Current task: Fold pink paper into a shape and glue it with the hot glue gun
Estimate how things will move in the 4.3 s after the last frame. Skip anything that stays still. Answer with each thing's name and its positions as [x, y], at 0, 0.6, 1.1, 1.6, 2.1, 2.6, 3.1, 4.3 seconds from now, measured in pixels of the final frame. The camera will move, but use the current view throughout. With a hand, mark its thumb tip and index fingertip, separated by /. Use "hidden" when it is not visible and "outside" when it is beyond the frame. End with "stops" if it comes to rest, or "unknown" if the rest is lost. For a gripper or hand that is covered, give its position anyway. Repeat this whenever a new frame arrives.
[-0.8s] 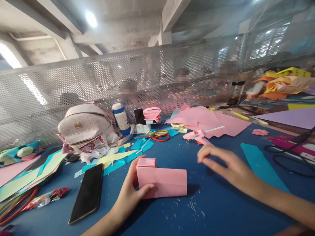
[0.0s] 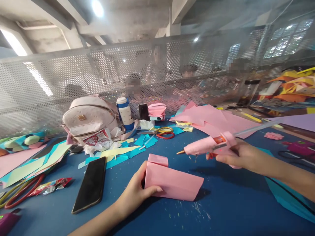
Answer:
folded pink paper shape: [172, 180] [173, 182] [173, 183] [174, 191] [177, 190] [168, 173] [163, 166] [165, 179]
pink hot glue gun: [200, 148] [192, 158] [187, 163] [200, 188] [210, 157] [193, 135] [198, 140] [198, 140]
left hand: [161, 187]/[159, 166] [163, 188]/[160, 163] [162, 187]/[158, 161] [159, 180]/[162, 167] [156, 178]/[160, 170] [152, 171]/[153, 160] [150, 167]/[150, 158] [153, 177]/[156, 161]

